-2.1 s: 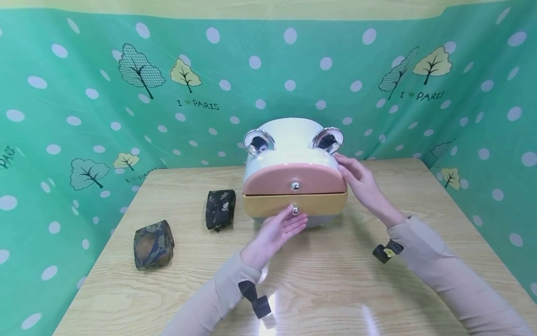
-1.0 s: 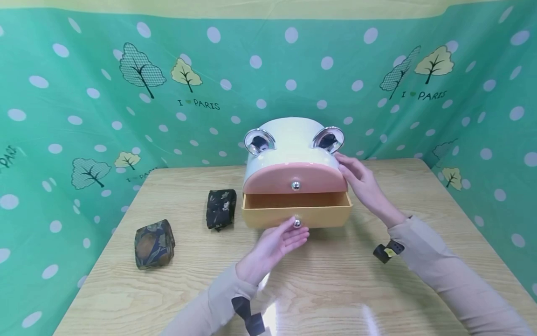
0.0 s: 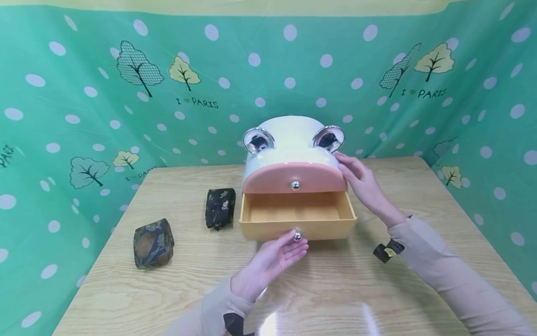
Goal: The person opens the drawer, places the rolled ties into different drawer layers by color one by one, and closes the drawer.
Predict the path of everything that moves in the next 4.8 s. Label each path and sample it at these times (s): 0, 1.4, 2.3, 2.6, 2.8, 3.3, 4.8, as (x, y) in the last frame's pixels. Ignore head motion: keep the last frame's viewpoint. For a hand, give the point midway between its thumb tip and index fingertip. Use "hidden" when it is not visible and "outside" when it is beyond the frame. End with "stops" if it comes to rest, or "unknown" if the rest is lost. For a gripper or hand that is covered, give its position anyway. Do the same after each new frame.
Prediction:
yellow drawer with silver knob: (298, 220) (299, 235) (300, 239) stops
left hand: (295, 235) (296, 262) (298, 268) (297, 268) (297, 269) (290, 278) (217, 241)

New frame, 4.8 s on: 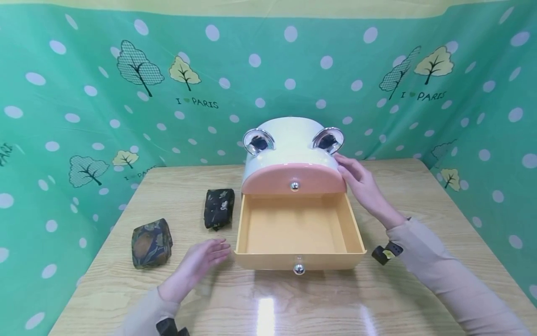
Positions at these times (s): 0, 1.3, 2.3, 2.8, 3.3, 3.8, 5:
left hand: (216, 242) (207, 199) stops

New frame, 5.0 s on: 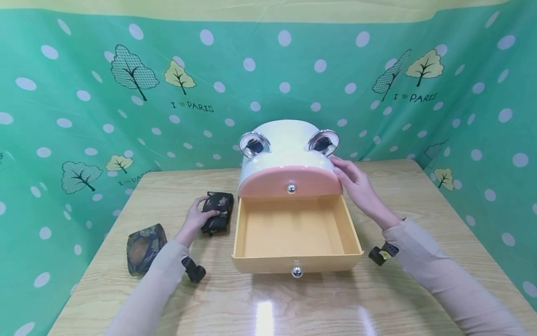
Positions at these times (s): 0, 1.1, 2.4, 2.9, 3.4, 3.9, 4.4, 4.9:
rolled black tie with pale motifs: (217, 213) (205, 202) (202, 200) (220, 197) (245, 196) (274, 199) (289, 214) (295, 222)
left hand: (207, 204) (194, 194) (189, 186) (210, 182) (238, 180) (271, 186) (288, 202) (299, 213)

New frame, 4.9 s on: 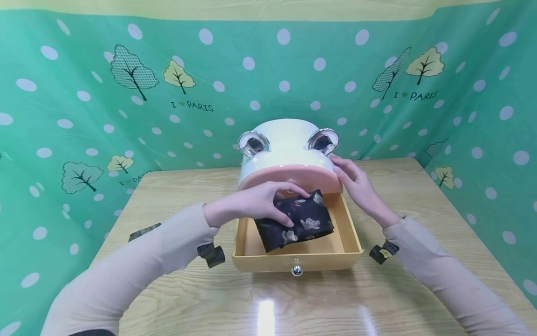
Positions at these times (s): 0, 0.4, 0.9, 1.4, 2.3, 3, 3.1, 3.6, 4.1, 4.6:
left hand: (298, 212) (304, 217) (302, 219) (296, 223) (293, 218) (288, 219) (287, 221) (287, 225) (287, 231) (285, 255)

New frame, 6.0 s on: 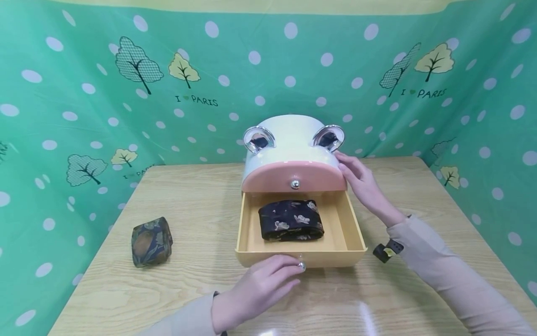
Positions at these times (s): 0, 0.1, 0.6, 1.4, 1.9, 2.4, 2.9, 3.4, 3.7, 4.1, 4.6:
yellow drawer with silver knob: (300, 245) (300, 244) (299, 244) (298, 233) (297, 221) (296, 213) (295, 207) (294, 204) stops
left hand: (300, 277) (300, 275) (299, 270) (295, 252) (295, 237) (294, 226) (293, 218) (293, 213) stops

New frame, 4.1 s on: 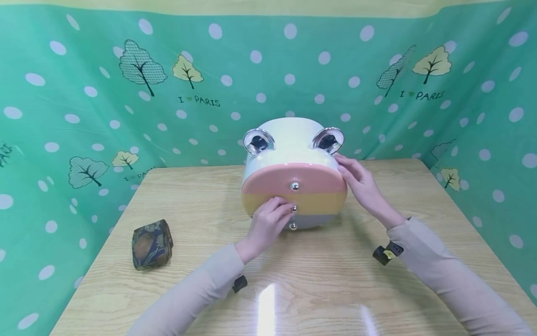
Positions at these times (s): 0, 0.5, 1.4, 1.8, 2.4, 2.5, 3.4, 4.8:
left hand: (293, 210) (293, 210) (289, 225) (289, 229) (285, 228) (285, 228) (284, 228) (291, 225)

